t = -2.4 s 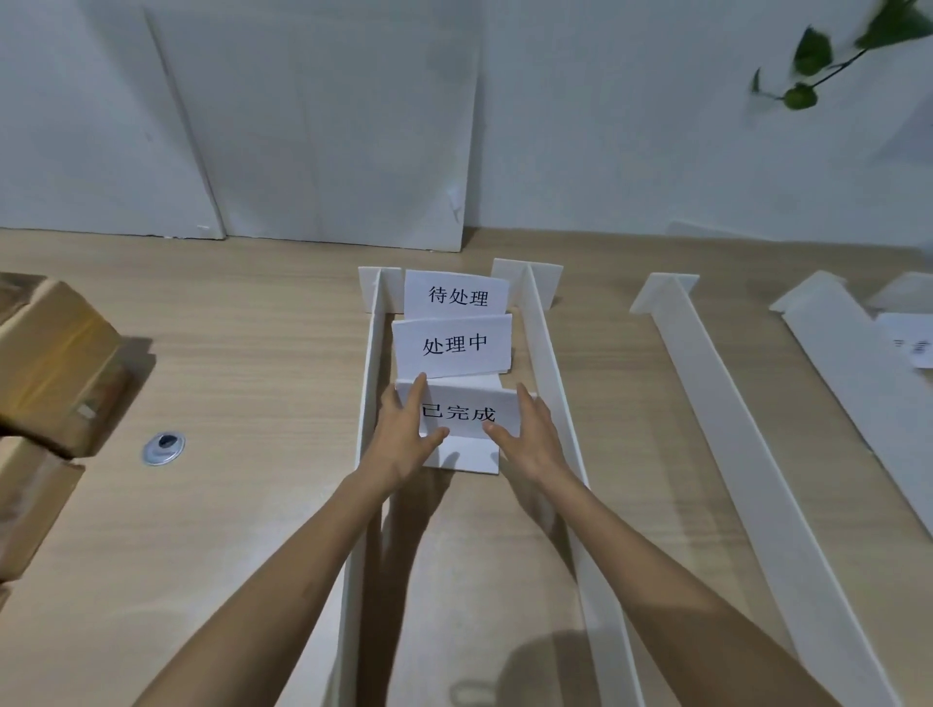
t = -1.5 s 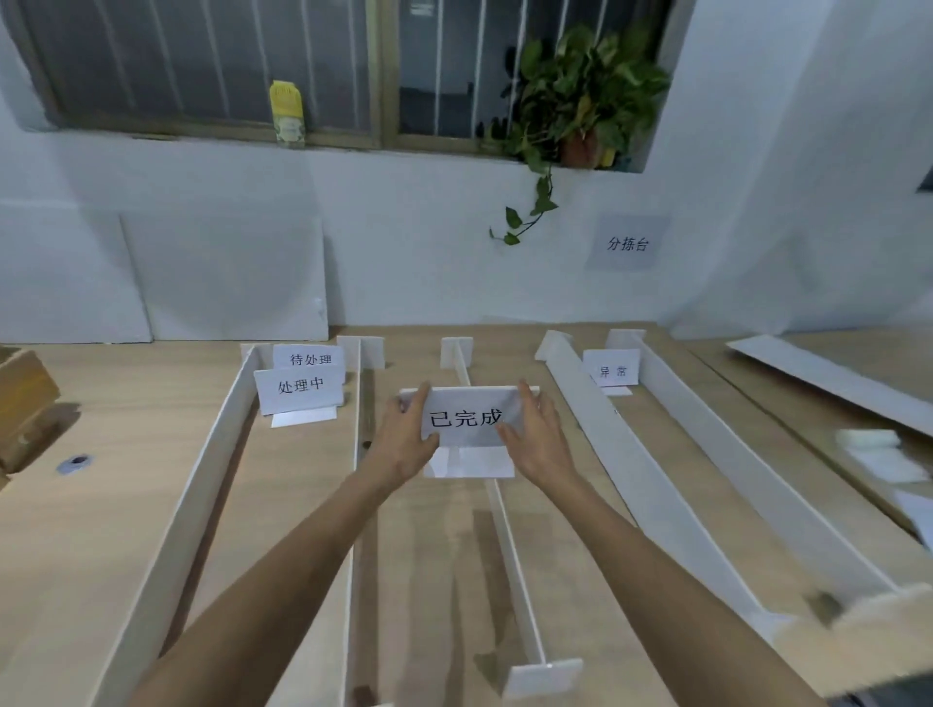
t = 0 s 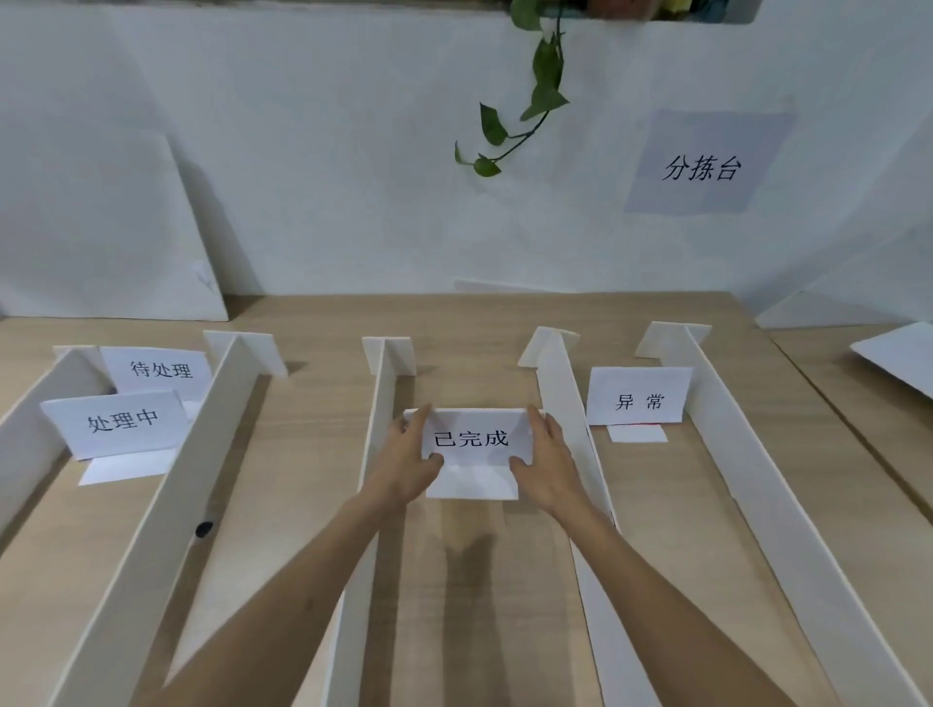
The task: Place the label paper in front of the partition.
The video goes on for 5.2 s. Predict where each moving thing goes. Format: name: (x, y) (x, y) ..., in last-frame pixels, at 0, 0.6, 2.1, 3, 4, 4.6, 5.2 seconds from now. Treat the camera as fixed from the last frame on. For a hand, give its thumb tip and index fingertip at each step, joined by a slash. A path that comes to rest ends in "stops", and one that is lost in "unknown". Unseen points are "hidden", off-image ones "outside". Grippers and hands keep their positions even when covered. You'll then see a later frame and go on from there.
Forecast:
white label sign reading 已完成: (474, 442) (471, 416) stops
white label sign reading 处理中: (120, 426) (120, 426) (120, 426) (120, 426) (62, 423) (215, 439) (293, 416)
left hand: (435, 453)/(426, 402) (446, 428)/(435, 377) outside (17, 458)/(12, 407) outside (134, 464)/(133, 399) (247, 426)/(236, 378)
right hand: (517, 457)/(533, 404) (517, 434)/(524, 382) outside (86, 458)/(120, 399) (56, 444)/(106, 385) (241, 461)/(278, 392) (316, 435)/(339, 382)

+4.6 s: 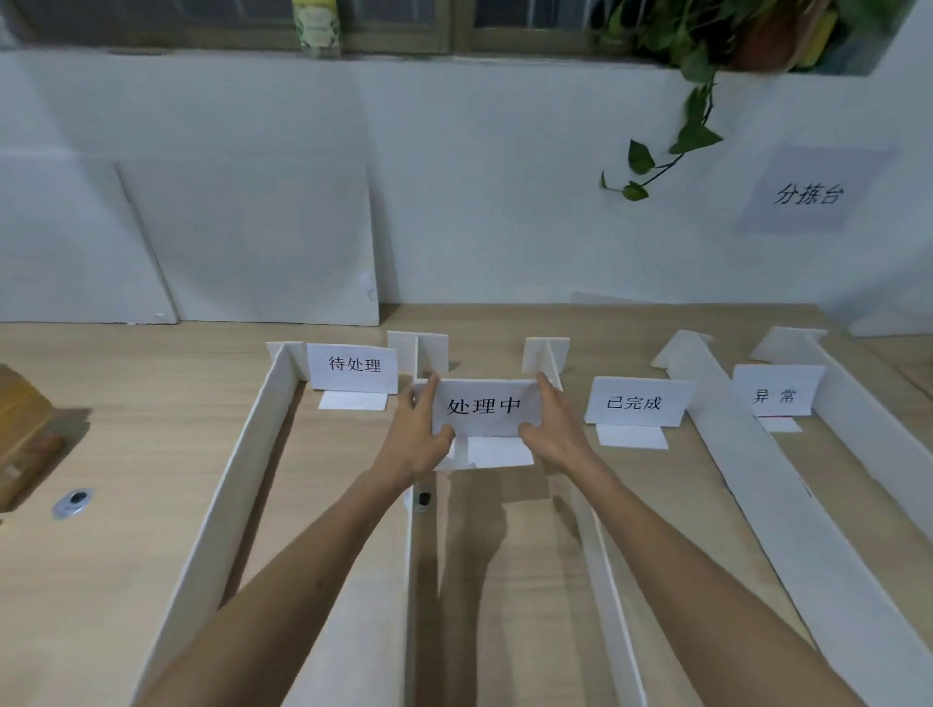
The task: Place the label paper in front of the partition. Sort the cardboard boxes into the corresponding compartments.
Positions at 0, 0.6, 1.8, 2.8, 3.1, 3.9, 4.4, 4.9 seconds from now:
left hand: (448, 425)/(434, 374) (468, 407)/(451, 367) (248, 539)/(219, 470) unknown
right hand: (527, 425)/(543, 371) (530, 415)/(539, 372) (317, 498)/(322, 435) outside outside outside outside unknown

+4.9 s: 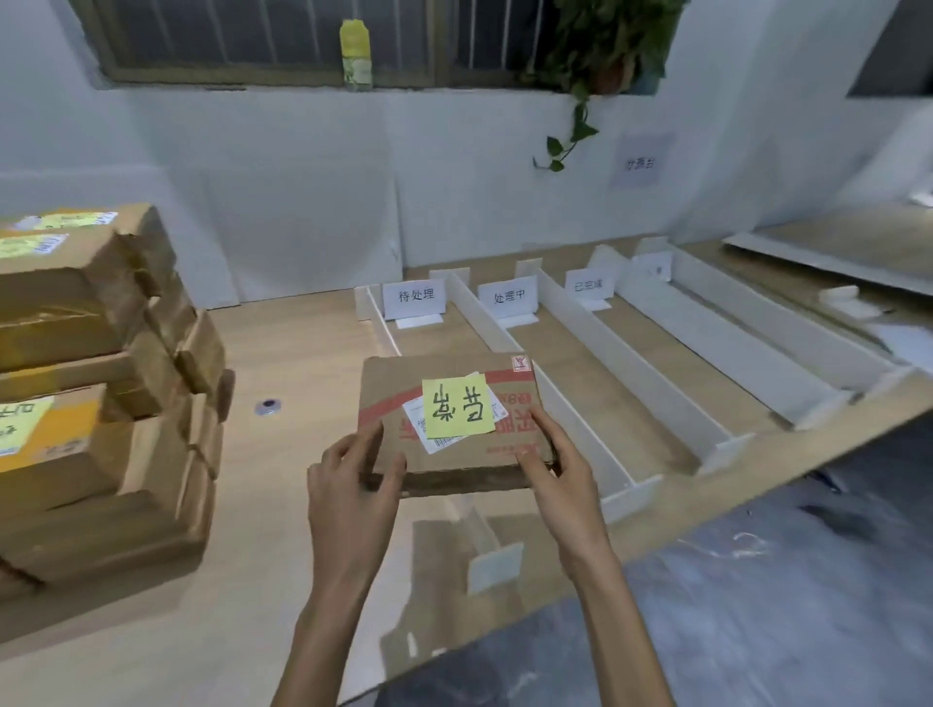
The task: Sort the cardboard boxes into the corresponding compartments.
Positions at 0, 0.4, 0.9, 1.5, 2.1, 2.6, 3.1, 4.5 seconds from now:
flat cardboard box with red print and 异常 note: (452, 420) (667, 414) (781, 355) (840, 324) (777, 287) (694, 285) (692, 289) hidden
left hand: (395, 454)/(379, 419) (633, 432)/(620, 403) (777, 359)/(754, 338) (859, 336)/(843, 323) (796, 286)/(783, 270) (706, 282)/(691, 274) (700, 285)/(680, 278) (552, 461)/(500, 451)
right hand: (525, 446)/(530, 402) (754, 441)/(766, 404) (865, 367)/(869, 342) (914, 321)/(908, 301) (819, 283)/(813, 268) (726, 278)/(721, 268) (720, 283)/(715, 272) (546, 382)/(505, 365)

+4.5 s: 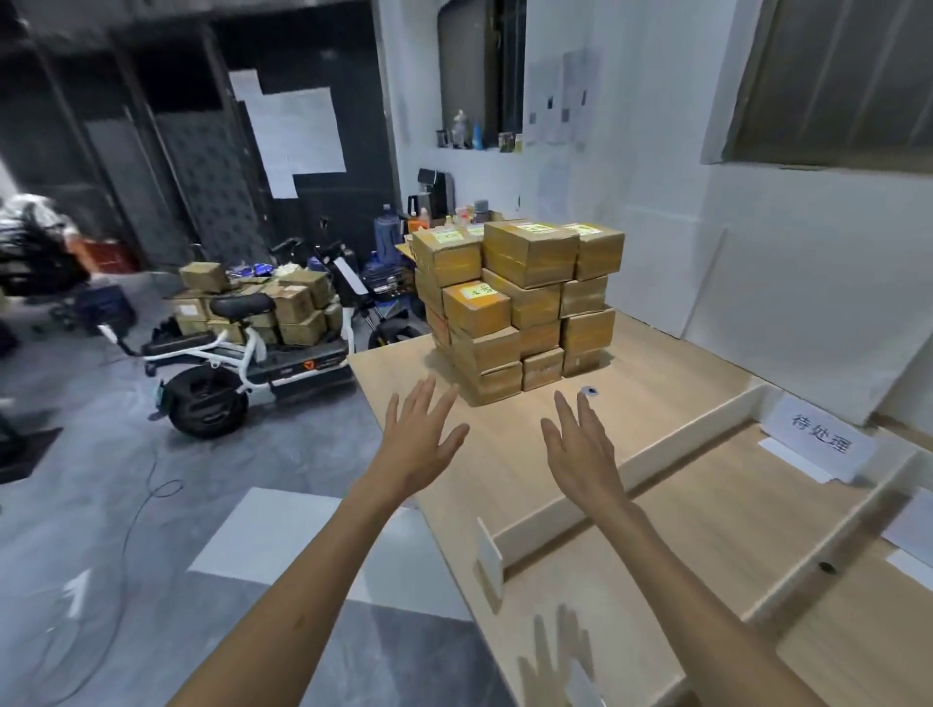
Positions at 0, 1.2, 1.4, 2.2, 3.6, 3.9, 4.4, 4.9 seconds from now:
small orange-taped box with 异常 note: (477, 308) (477, 308) (476, 306) (481, 316) outside outside hidden hidden
left hand: (463, 420)/(454, 382) (423, 286)/(427, 273) (441, 286)/(446, 278) (451, 292)/(460, 288) outside outside unknown
right hand: (549, 419)/(557, 393) (458, 290)/(481, 285) (472, 297)/(492, 294) (471, 305)/(494, 304) outside unknown

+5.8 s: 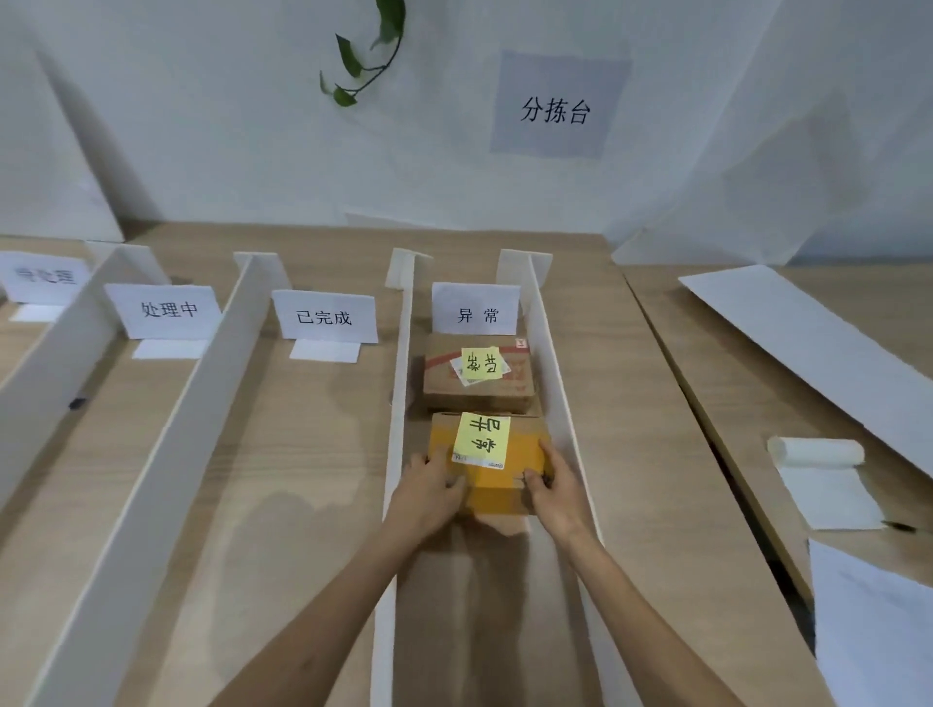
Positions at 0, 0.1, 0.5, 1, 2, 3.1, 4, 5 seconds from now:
small orange-taped box with 异常 note: (487, 461) (488, 452) (493, 434) stops
left hand: (466, 471)/(455, 445) (468, 462)/(454, 435) (473, 452)/(461, 423) (419, 467)/(417, 435) outside unknown
right hand: (528, 467)/(542, 438) (526, 457)/(539, 427) (530, 446)/(538, 418) (496, 474)/(503, 434) outside unknown

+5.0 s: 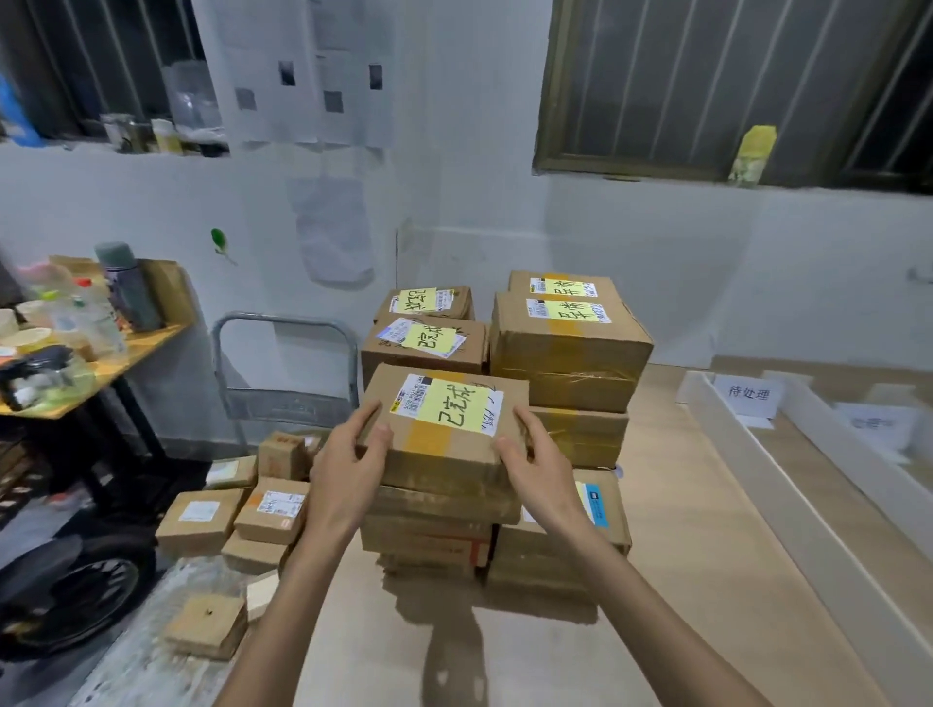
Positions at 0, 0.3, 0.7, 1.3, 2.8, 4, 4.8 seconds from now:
yellow-taped cardboard box with 已完成 note: (443, 433) (557, 469) outside outside outside outside outside
left hand: (385, 418)/(374, 393) (497, 456)/(484, 421) (922, 591)/(883, 535) outside outside outside outside
right hand: (499, 432)/(517, 399) (635, 478)/(650, 439) outside outside outside outside outside

